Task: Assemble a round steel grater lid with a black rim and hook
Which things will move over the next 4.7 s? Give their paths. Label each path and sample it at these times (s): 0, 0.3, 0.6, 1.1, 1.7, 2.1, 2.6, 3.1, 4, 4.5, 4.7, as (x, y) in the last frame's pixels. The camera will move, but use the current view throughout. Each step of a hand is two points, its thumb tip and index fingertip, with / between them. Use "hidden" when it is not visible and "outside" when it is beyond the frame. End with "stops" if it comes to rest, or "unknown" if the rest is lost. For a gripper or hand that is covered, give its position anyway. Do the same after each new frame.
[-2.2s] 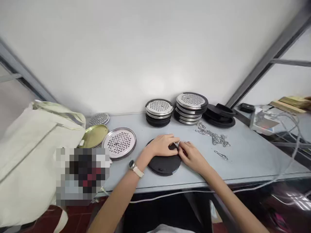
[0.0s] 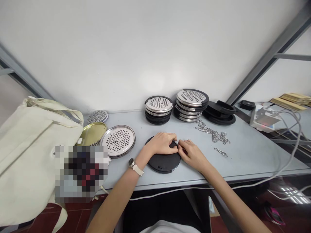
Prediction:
left hand: (176, 148)/(175, 144) (175, 148)/(175, 144) (175, 146)/(177, 141) (176, 148)/(180, 137) (176, 148)/(177, 144) stops

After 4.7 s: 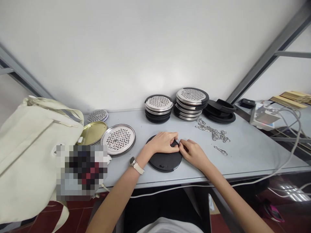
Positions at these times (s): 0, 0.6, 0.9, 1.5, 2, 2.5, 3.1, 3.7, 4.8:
round black-rimmed grater lid: (164, 153) (164, 152) (164, 152) (162, 154) (159, 165) (158, 165) (158, 165) (157, 165) (157, 159)
small metal hook: (178, 142) (177, 141) (177, 140) (177, 144) (175, 154) (175, 154) (175, 154) (174, 154) (213, 137)
left hand: (177, 147)/(175, 143) (176, 144)/(178, 140) (176, 145)/(178, 139) (176, 146)/(174, 144) (173, 160)/(172, 158) (172, 159)/(178, 151) (172, 159)/(179, 151) (171, 159)/(174, 153) (170, 153)/(173, 151)
right hand: (180, 145)/(184, 152) (179, 144)/(181, 149) (179, 141)/(179, 148) (178, 145)/(179, 153) (177, 156)/(178, 165) (177, 155)/(179, 165) (177, 156)/(179, 165) (177, 156)/(178, 165) (215, 139)/(216, 139)

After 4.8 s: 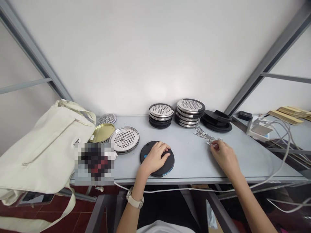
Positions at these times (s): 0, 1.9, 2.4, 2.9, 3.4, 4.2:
round black-rimmed grater lid: (157, 159) (161, 106) stops
left hand: (169, 153)/(172, 152) (158, 152)/(162, 155) (163, 159)/(167, 163) (112, 138)/(113, 138) (110, 138)/(109, 141) (113, 121)/(111, 121)
right hand: (212, 145)/(213, 145) (170, 102)/(170, 108) (168, 104)/(173, 108) (157, 127)/(157, 126) (155, 135)/(155, 136) (155, 135)/(154, 136)

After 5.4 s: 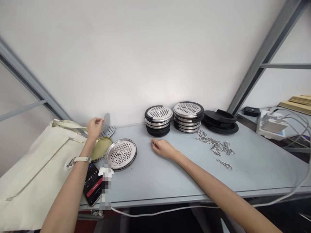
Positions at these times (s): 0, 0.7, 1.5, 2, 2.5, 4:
perforated steel grater disc: (105, 122) (151, 150) (151, 150) (151, 150) (152, 151) (171, 165)
round gold metal lid: (101, 148) (101, 148) (101, 147) (100, 147) (99, 146) (166, 170)
left hand: (104, 119)/(103, 120) (149, 167)/(149, 154) (103, 155)/(101, 158) (102, 154)/(98, 157) (100, 155)/(98, 154) (158, 192)/(157, 195)
right hand: (154, 145)/(153, 146) (153, 141)/(152, 142) (152, 140)/(149, 143) (152, 139)/(149, 144) (152, 139)/(149, 144) (170, 151)/(170, 153)

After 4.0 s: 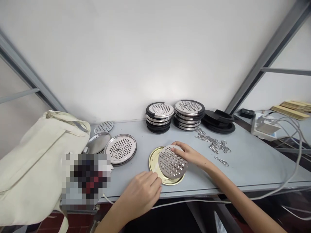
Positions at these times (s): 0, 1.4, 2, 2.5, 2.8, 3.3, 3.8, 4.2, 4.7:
perforated steel grater disc: (173, 162) (167, 165) stops
left hand: (159, 187)/(158, 190) (159, 181)/(153, 173) (159, 182)/(154, 173) (160, 183)/(154, 174) (160, 183)/(154, 174) (160, 183)/(153, 175) (171, 193)/(161, 159) (170, 192)/(161, 164) (171, 191)/(161, 164)
right hand: (171, 148)/(171, 150) (174, 153)/(174, 155) (171, 151)/(171, 156) (172, 152)/(171, 155) (170, 152)/(169, 153) (169, 152)/(168, 154) (168, 151)/(164, 153) (172, 149)/(164, 148) (178, 151)/(172, 153)

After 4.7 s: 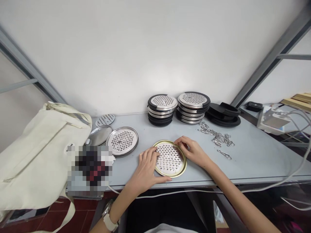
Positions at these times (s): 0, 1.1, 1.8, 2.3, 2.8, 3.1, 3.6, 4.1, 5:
left hand: (172, 181)/(162, 156) (171, 182)/(164, 152) (170, 183)/(161, 151) (170, 182)/(160, 149) (170, 185)/(160, 147) (170, 187)/(163, 146) (155, 152)/(159, 144) (151, 152)/(156, 149) (157, 146)/(156, 153)
right hand: (180, 144)/(174, 145) (180, 147)/(176, 147) (176, 150)/(175, 152) (177, 148)/(175, 151) (176, 147)/(177, 153) stops

